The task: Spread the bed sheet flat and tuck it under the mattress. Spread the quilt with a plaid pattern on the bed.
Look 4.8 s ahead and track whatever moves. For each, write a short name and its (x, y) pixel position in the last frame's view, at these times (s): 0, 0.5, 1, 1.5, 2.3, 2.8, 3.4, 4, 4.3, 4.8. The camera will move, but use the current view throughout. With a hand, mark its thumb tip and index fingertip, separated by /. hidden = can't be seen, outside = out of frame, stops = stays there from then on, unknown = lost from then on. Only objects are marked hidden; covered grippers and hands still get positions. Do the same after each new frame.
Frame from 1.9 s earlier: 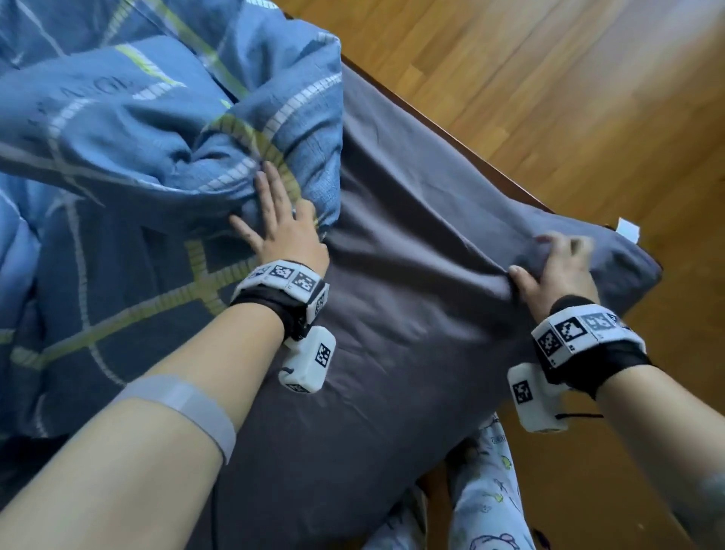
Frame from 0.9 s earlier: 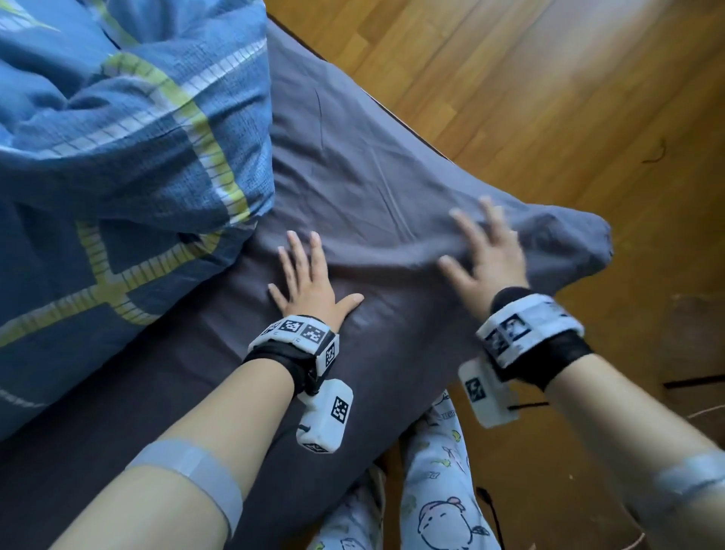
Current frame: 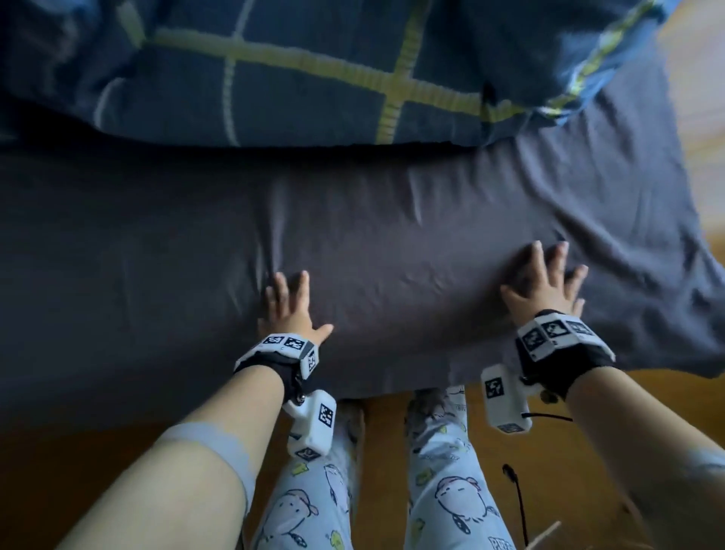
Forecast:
dark gray bed sheet: (351, 266) outside stops
blue plaid quilt: (340, 68) (340, 68) (340, 68) outside outside outside outside outside outside outside
left hand: (329, 328)/(303, 272) (69, 284)/(49, 312) outside outside outside outside outside outside outside outside
right hand: (500, 291)/(531, 244) (224, 239)/(225, 246) outside outside outside outside outside outside outside outside

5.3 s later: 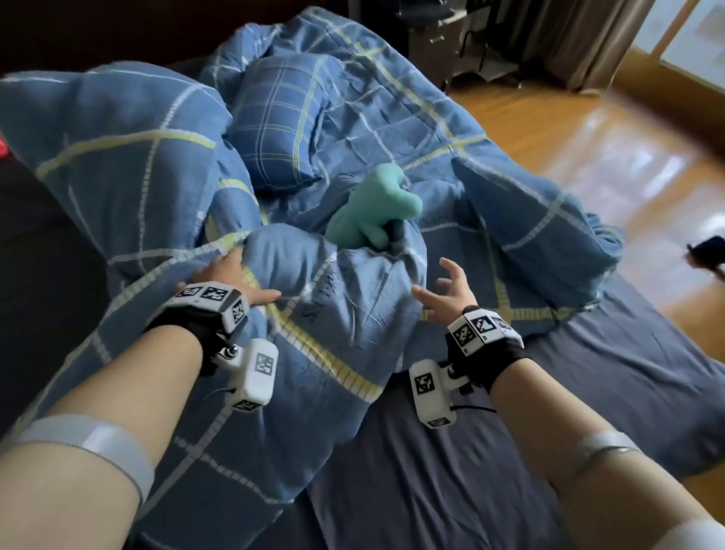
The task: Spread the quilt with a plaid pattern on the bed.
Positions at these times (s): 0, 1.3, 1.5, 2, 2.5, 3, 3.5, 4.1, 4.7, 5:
blue plaid quilt: (306, 261) (266, 292) (252, 292) (281, 276) (278, 284) (292, 278) (296, 269) (242, 327) (250, 373) (136, 449)
teal plush doll: (372, 209) (267, 63) outside outside stops
left hand: (280, 296)/(238, 247) (201, 438)/(187, 416) (170, 441)/(150, 409) (150, 462)/(134, 437) (127, 480)/(117, 496) (97, 515)/(93, 493) (285, 544)/(152, 479) outside outside unknown
right hand: (408, 290)/(438, 259) (252, 83)/(324, 54) (26, 86)/outside (304, 372)/(319, 330) (279, 454)/(287, 381) (324, 425)/(344, 389) (196, 497)/(218, 511) outside unknown

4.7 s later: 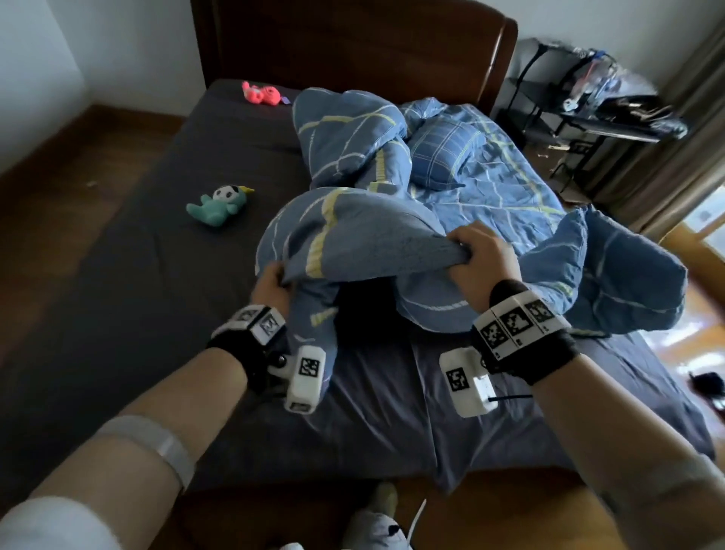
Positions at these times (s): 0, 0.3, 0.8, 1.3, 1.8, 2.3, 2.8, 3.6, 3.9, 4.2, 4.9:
blue plaid quilt: (447, 221) (410, 215) (381, 265) (406, 301) (406, 301) (406, 301) (406, 301) (478, 349) (492, 330) (489, 311) (520, 329)
left hand: (294, 279)/(296, 272) (167, 132)/(183, 121) (20, 396)/(60, 371) (294, 380)/(285, 389) (495, 402)/(485, 402) (631, 423)/(618, 425) (613, 367)/(615, 369) (631, 397)/(621, 389) (690, 368)/(686, 373) (677, 368)/(684, 366) (715, 410)/outside
right hand: (445, 265)/(438, 252) (350, 261)/(372, 271) (241, 418)/(250, 413) (356, 403)/(362, 407) (561, 445)/(570, 459) (715, 463)/outside (706, 428)/(721, 434) (680, 417)/(674, 416) (703, 394)/(698, 402) (712, 398)/(693, 377) outside

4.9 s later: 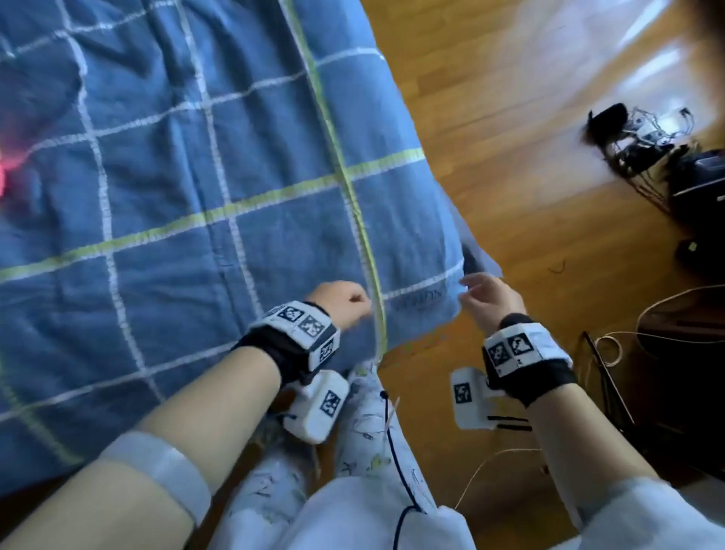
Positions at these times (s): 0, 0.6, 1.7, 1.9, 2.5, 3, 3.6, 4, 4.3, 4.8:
blue plaid quilt: (215, 193) (190, 132) (190, 132) (190, 132) outside outside hidden hidden hidden hidden
left hand: (368, 306)/(370, 318) outside outside outside outside outside outside outside outside outside
right hand: (459, 296)/(456, 287) outside outside outside outside outside outside outside outside unknown

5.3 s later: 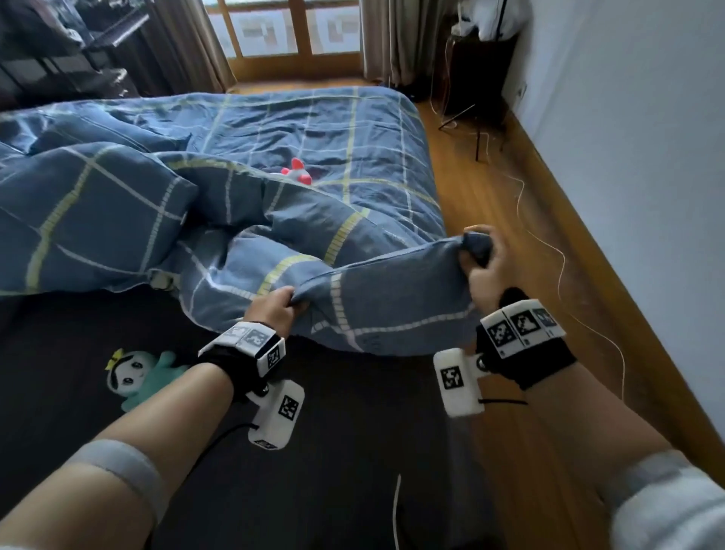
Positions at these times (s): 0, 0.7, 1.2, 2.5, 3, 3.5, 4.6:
blue plaid quilt: (249, 210) (242, 234) (272, 268) (238, 244) (225, 229) (209, 241) (242, 260)
teal plush doll: (143, 378) (143, 378) (143, 378) (213, 342) (283, 207) stops
left hand: (307, 303)/(300, 304) (312, 375)/(310, 359) (151, 430)/(152, 422) (114, 377)/(109, 379) (140, 251)/(133, 241) (183, 334)/(190, 313) (218, 446)/(207, 438)
right hand: (460, 255)/(462, 233) (349, 363)/(346, 343) (287, 388)/(287, 380) (296, 416)/(302, 405) (320, 400)/(316, 388) (325, 396)/(323, 376) (442, 456)/(429, 420)

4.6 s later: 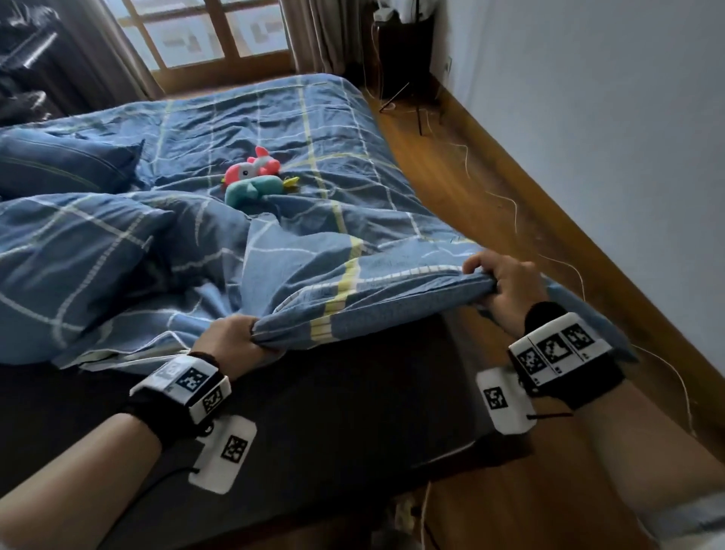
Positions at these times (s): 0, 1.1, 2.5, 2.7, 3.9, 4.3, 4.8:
blue plaid quilt: (244, 227) (264, 222) (264, 222) outside outside outside outside
left hand: (286, 348)/(269, 353) outside outside outside outside outside outside
right hand: (473, 302)/(458, 277) outside outside outside/(41, 381) outside outside outside

